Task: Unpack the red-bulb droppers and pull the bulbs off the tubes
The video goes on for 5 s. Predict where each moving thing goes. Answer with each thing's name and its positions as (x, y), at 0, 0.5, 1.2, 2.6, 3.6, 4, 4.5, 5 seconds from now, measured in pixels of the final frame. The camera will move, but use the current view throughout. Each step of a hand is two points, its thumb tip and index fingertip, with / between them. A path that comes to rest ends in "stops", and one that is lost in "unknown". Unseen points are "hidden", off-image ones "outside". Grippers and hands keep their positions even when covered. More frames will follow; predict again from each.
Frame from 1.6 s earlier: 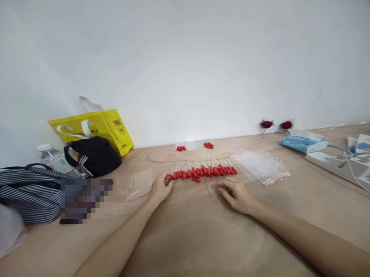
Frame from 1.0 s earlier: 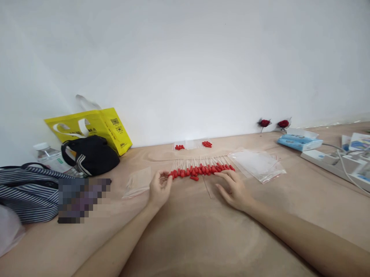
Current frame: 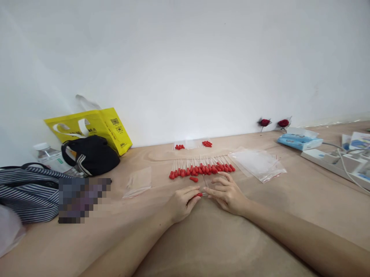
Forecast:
red rubber dropper bulb: (199, 195) (200, 198) (182, 187) (184, 180) stops
clear glass dropper tube: (208, 195) (207, 197) (213, 180) (202, 189) stops
red rubber dropper bulb: (172, 175) (172, 175) (172, 175) (166, 174) (201, 196) (201, 197) (202, 199) (181, 185)
clear glass dropper tube: (174, 166) (174, 166) (174, 166) (173, 166) (210, 195) (208, 197) (209, 198) (213, 180)
left hand: (199, 198)/(203, 195) (198, 200)/(201, 204) (185, 188)/(183, 185) (171, 173)/(171, 174) (194, 198)/(198, 201) (200, 199)/(204, 194) (200, 201)/(203, 201) (181, 189)/(184, 186)
right hand: (211, 196)/(203, 192) (213, 197)/(206, 197) (221, 185)/(213, 183) (213, 188)/(208, 188) (210, 198)/(205, 193) (209, 199)/(203, 194) (217, 198)/(203, 198) (222, 188)/(211, 181)

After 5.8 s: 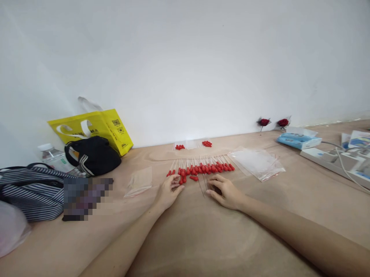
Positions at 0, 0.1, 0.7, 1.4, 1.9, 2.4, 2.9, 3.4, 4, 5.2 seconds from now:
red rubber dropper bulb: (169, 174) (169, 174) (167, 172) (191, 186) (198, 191) (201, 193) (202, 193) (203, 196) (202, 198) (185, 182)
clear glass dropper tube: (173, 165) (173, 165) (173, 164) (203, 183) (208, 191) (209, 193) (208, 194) (210, 197) (208, 198) (208, 180)
left hand: (183, 185)/(180, 178) (178, 183)/(177, 177) (168, 176)/(170, 171) (188, 189)/(189, 183) (199, 198)/(202, 189) (201, 195)/(204, 190) (201, 195)/(204, 193) (199, 198)/(203, 198) (196, 198)/(202, 201) (186, 183)/(188, 183)
right hand: (209, 192)/(207, 189) (209, 192)/(205, 188) (212, 195)/(212, 194) (215, 187)/(211, 175) (210, 193)/(207, 191) (210, 194)/(206, 192) (209, 195)/(203, 191) (210, 196)/(208, 196) (211, 196)/(208, 196) (216, 185)/(213, 186)

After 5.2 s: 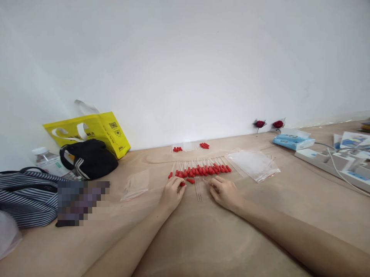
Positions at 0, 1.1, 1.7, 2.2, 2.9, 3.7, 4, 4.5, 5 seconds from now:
clear glass dropper tube: (205, 182) (201, 190) hidden hidden hidden hidden hidden hidden hidden
red rubber dropper bulb: (170, 175) (170, 175) (171, 185) (195, 194) (198, 198) (163, 183) (168, 180) hidden hidden
clear glass dropper tube: (173, 166) (173, 166) (185, 180) (205, 194) (205, 198) (204, 178) (205, 184) hidden hidden
left hand: (184, 185)/(185, 186) (170, 176)/(167, 174) (172, 186)/(172, 179) (194, 199)/(197, 191) (195, 199)/(200, 199) (166, 182)/(168, 178) (174, 178)/(170, 175) (182, 182)/(182, 179) (187, 186)/(190, 183)
right hand: (214, 187)/(211, 188) (202, 204)/(200, 186) (214, 190)/(212, 172) (206, 196)/(201, 192) (211, 196)/(203, 197) (212, 186)/(204, 177) (212, 186)/(208, 187) (201, 191)/(199, 189) (204, 192)/(205, 193)

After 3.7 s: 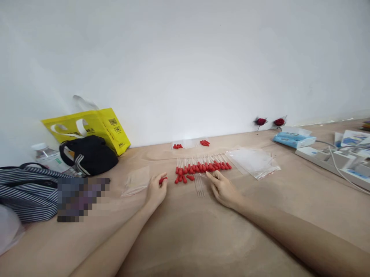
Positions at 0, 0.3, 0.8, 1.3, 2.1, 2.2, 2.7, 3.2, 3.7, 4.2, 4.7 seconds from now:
red rubber dropper bulb: (177, 171) (177, 171) (177, 171) (178, 170) (180, 169) (177, 169) (196, 191) (198, 194) (198, 196) (198, 197) (186, 189)
clear glass dropper tube: (177, 162) (177, 162) (177, 162) (178, 162) (179, 162) (180, 162) (205, 188) (204, 194) (204, 195) (204, 197) (208, 188)
left hand: (166, 179)/(167, 175) (173, 175)/(170, 172) (182, 179)/(182, 176) (187, 183)/(190, 180) (184, 169)/(183, 171) (181, 168)/(180, 171) (191, 195)/(193, 193) (199, 198)/(203, 189) (196, 197)/(199, 197) (193, 199)/(197, 201) (185, 192)/(189, 195)
right hand: (212, 183)/(204, 174) (212, 183)/(207, 184) (201, 188)/(199, 186) (204, 189)/(205, 190) (202, 187)/(198, 185) (203, 187)/(199, 184) (207, 197)/(201, 185) (206, 194)/(199, 194) (206, 194)/(202, 195) (205, 196)/(203, 195) (210, 190)/(207, 190)

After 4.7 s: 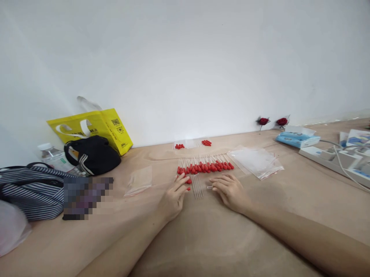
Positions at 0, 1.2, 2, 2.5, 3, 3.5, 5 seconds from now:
red rubber dropper bulb: (179, 170) (178, 170) (197, 191) (201, 194) (201, 195) (180, 182) hidden
clear glass dropper tube: (179, 162) (179, 162) (207, 190) (207, 193) (207, 196) (213, 186) hidden
left hand: (187, 191)/(191, 194) (185, 172)/(180, 173) (196, 193)/(194, 194) (200, 196)/(204, 194) (198, 197)/(202, 198) (182, 184)/(185, 182) (180, 163)/(178, 164)
right hand: (213, 189)/(210, 190) (203, 190)/(201, 187) (209, 196)/(204, 186) (209, 193)/(205, 195) (209, 195)/(207, 198) (219, 188)/(212, 184) (217, 193)/(210, 185)

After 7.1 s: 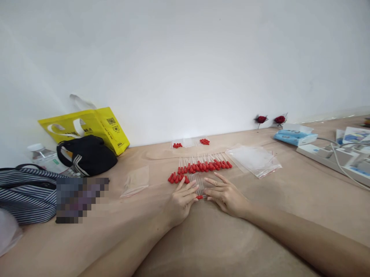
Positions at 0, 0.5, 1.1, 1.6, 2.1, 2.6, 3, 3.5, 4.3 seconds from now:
red rubber dropper bulb: (199, 198) (190, 192) (172, 173) hidden hidden hidden hidden hidden hidden
clear glass dropper tube: (206, 198) (208, 188) (208, 181) hidden hidden hidden hidden hidden hidden
red rubber dropper bulb: hidden (180, 170) (180, 170) (180, 170) (180, 170) (175, 163) (195, 189) (199, 192) (198, 195)
clear glass dropper tube: hidden (180, 162) (180, 162) (180, 162) (180, 162) (180, 160) (205, 189) (205, 192) (204, 195)
left hand: (196, 199)/(200, 200) (189, 194)/(193, 192) (174, 176)/(169, 173) (174, 172)/(172, 172) (182, 167)/(179, 172) (177, 162)/(177, 167) (196, 191)/(196, 191) (199, 195)/(202, 190) (197, 196)/(202, 195)
right hand: (209, 198)/(202, 196) (213, 191)/(206, 185) (213, 180)/(208, 182) (203, 186)/(202, 186) (207, 182)/(205, 183) (210, 182)/(208, 167) (206, 195)/(201, 185) (207, 193)/(199, 191) (210, 195)/(203, 195)

